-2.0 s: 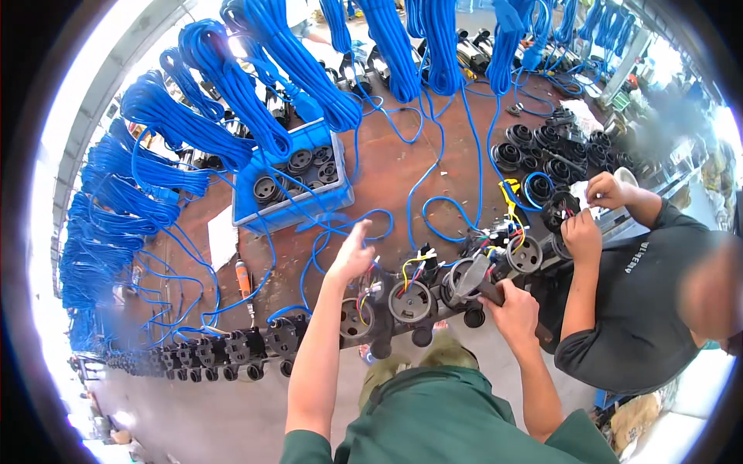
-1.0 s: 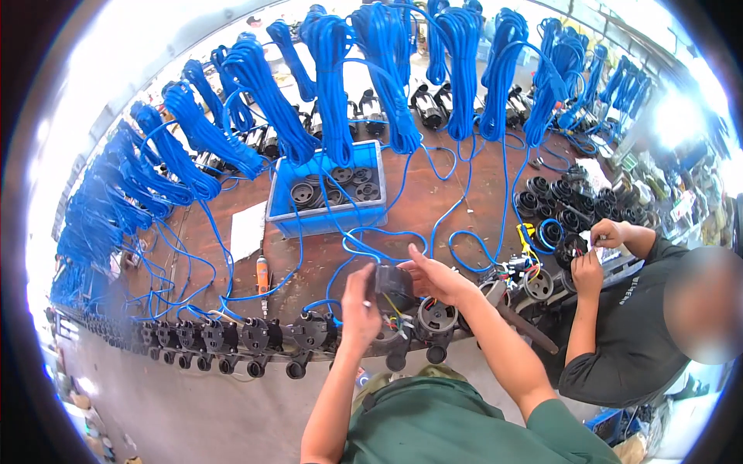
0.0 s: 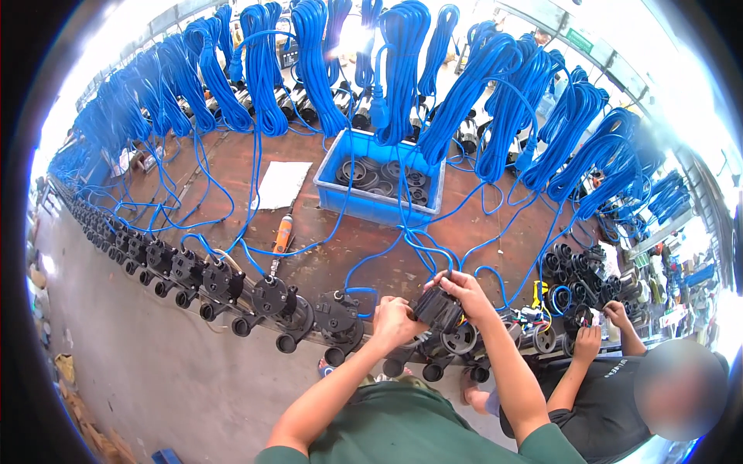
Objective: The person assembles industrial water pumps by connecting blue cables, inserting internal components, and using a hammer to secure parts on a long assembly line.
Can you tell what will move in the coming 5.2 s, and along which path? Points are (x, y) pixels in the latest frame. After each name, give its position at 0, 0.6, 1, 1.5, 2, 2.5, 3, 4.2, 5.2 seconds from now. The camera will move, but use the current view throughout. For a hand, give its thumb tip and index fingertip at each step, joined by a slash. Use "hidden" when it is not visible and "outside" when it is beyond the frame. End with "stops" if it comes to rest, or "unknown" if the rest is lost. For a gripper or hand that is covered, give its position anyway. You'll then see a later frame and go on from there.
steel hammer with dark handle: (513, 354) (513, 354) (513, 354) (513, 354) (509, 358) (477, 376) (473, 330) (426, 330) (457, 381)
black pump cap with blue cable: (437, 306) (418, 322) (408, 326) (407, 324) (410, 326) (414, 317) (412, 322) (404, 326) (401, 342)
left hand: (427, 327)/(409, 314) (405, 329)/(401, 313) (398, 332)/(391, 308) (406, 323)/(403, 306) (404, 332)/(399, 311) (405, 335)/(399, 311) (414, 330)/(405, 308) (421, 351)/(401, 310) (402, 374)/(398, 372)
right hand: (441, 282)/(434, 282) (433, 296)/(427, 296) (418, 311)/(416, 305) (410, 274)/(402, 272) (510, 373)/(520, 360) (467, 389)/(471, 387) (465, 351)/(475, 352) (429, 344)/(434, 348) (453, 389)/(450, 404)

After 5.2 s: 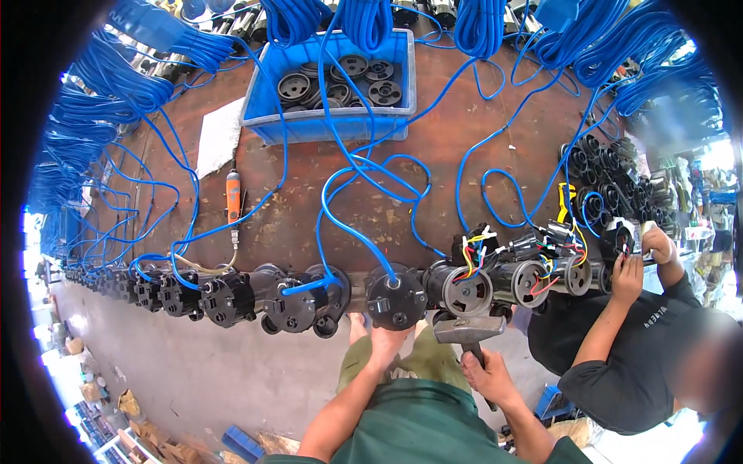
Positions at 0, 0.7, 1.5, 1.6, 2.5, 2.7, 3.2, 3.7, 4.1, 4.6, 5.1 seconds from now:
steel hammer with dark handle: (471, 340) (507, 328) (472, 339) (473, 337) (467, 334) (466, 334) (495, 345) (552, 290) (574, 279) (584, 281) (584, 281)
black pump cap with blue cable: (475, 246) (475, 246) (475, 246) (475, 246) (475, 246) (475, 246) (475, 246) (453, 233) (439, 220) (468, 217) (496, 219)
left hand: (411, 319)/(406, 318) (403, 322)/(398, 314) (404, 324)/(399, 312) (404, 324)/(400, 312) (409, 329)/(402, 310) (408, 330)/(400, 311) (407, 352)/(394, 337) (470, 219)/(451, 217) (437, 215)/(436, 211) (463, 241)/(460, 190) (486, 250)/(469, 213)
right hand: (466, 355)/(465, 368) (486, 344)/(478, 367) (457, 359)/(463, 372) (456, 357)/(462, 369) (451, 353)/(460, 354) (450, 353)/(460, 355) (480, 357)/(489, 361) (546, 305)/(557, 297) (563, 302)/(576, 292) (562, 273)/(575, 258) (498, 197)/(484, 203)

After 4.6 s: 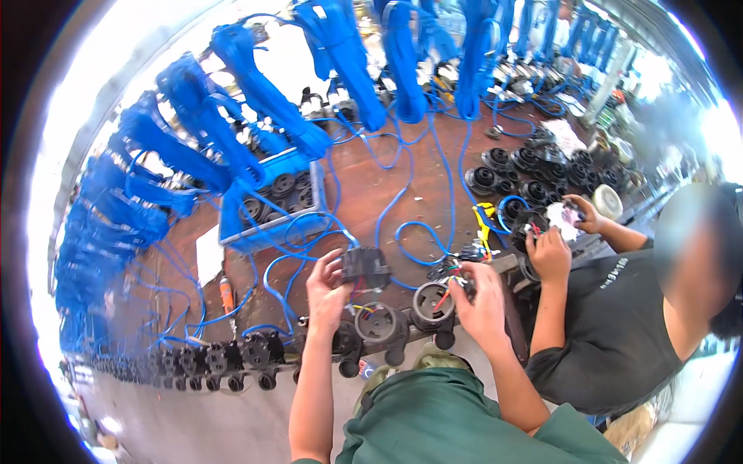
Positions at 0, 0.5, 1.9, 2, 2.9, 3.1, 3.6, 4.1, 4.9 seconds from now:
black pump cap with blue cable: (365, 268) (390, 263) (391, 258) (392, 258) (390, 286) (390, 289) (395, 285) (396, 292) (387, 304)
left hand: (354, 285)/(340, 251) (376, 286)/(361, 265) (364, 275)/(370, 270) (368, 279)/(369, 269) (390, 301)/(369, 293) (388, 307)/(374, 302) (400, 310)/(380, 302) (395, 320)/(362, 297) (378, 326)/(370, 313)
right hand: (452, 282)/(463, 265) (381, 245)/(374, 254) (387, 236)/(376, 244) (386, 239)/(375, 247) (376, 259)/(376, 263) (375, 261)/(375, 265) (382, 256)/(382, 260) (390, 259)/(389, 264) (383, 274)/(382, 276)

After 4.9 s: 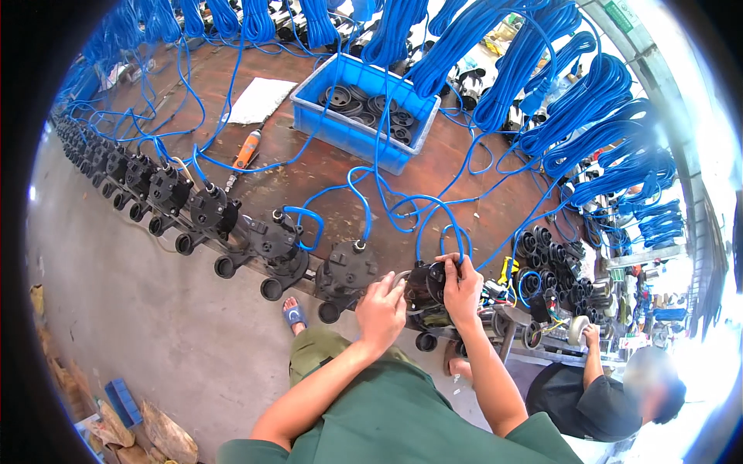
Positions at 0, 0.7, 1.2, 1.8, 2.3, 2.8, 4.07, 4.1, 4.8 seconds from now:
steel hammer with dark handle: (511, 327) (511, 327) (513, 340) (516, 356) (460, 319) (447, 292) (489, 330) (489, 337) (424, 374)
black pump cap with blue cable: (427, 284) (413, 290) (396, 289) (399, 301) (401, 300) (411, 296) (400, 300) (397, 301) (375, 320)
left hand: (400, 295)/(402, 279) (381, 310)/(383, 274) (411, 287)/(405, 266) (409, 298)/(406, 272) (411, 299)/(405, 274) (427, 316)/(416, 270) (403, 323)/(386, 277) (397, 329)/(379, 286) (383, 342)/(381, 328)
right hand: (450, 259)/(446, 260) (427, 269)/(425, 267) (495, 294)/(502, 285) (490, 360)/(488, 368) (450, 341)/(458, 337) (448, 316)/(452, 326) (470, 346)/(469, 351) (467, 349)/(466, 350) (420, 382)/(424, 375)

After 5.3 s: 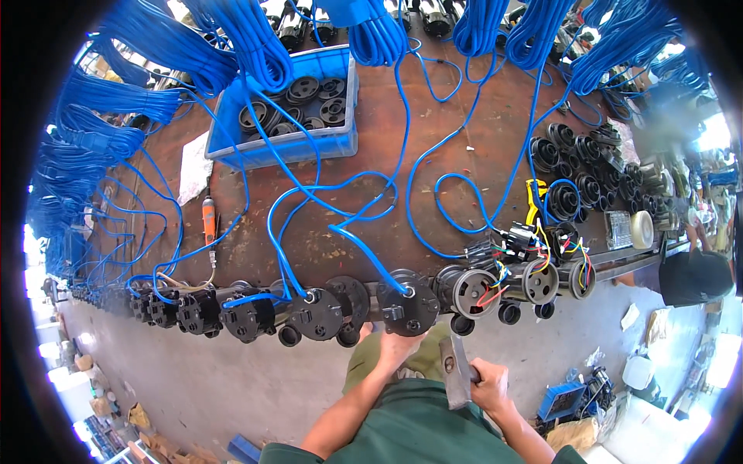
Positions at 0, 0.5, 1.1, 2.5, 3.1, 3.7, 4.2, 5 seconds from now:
steel hammer with dark handle: (460, 371) (478, 363) (476, 334) (481, 359) (483, 369) (590, 252) (591, 259) (591, 259)
black pump cap with blue cable: (482, 253) (482, 253) (482, 253) (482, 253) (482, 253) (479, 247) (457, 223) (458, 239)
left hand: (427, 329)/(420, 316) (435, 339)/(379, 293) (432, 322)/(390, 285) (426, 332)/(418, 314) (403, 363)/(392, 355) (493, 235)/(464, 233) (457, 238)/(441, 212) (460, 241)/(458, 229)
right hand: (462, 377)/(466, 370) (468, 376)/(474, 367) (466, 369)/(464, 362) (466, 374)/(469, 371) (470, 379)/(478, 379) (585, 263)/(588, 269) (588, 256)/(590, 251) (485, 231)/(486, 227)

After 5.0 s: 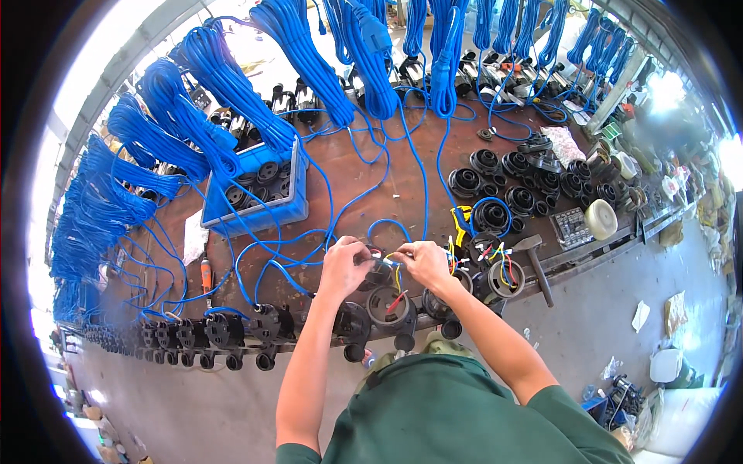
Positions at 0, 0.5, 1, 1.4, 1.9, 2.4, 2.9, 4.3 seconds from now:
black pump cap with blue cable: (374, 266) (373, 266) (378, 264) (381, 267) (384, 276) (389, 280) (387, 278) (393, 283)
left hand: (370, 265)/(365, 256) (371, 269)/(370, 261) (376, 270)/(371, 264) (386, 278)/(391, 262) (406, 293)/(404, 284) (412, 293)/(409, 286) (411, 292)/(408, 285) (411, 297)/(412, 290)
right hand: (396, 256)/(401, 253) (404, 300)/(406, 293) (398, 277)/(406, 271) (403, 272)/(408, 265) (416, 283)/(415, 278) (418, 278)/(419, 275) (431, 284)/(424, 275) (434, 297)/(432, 284)

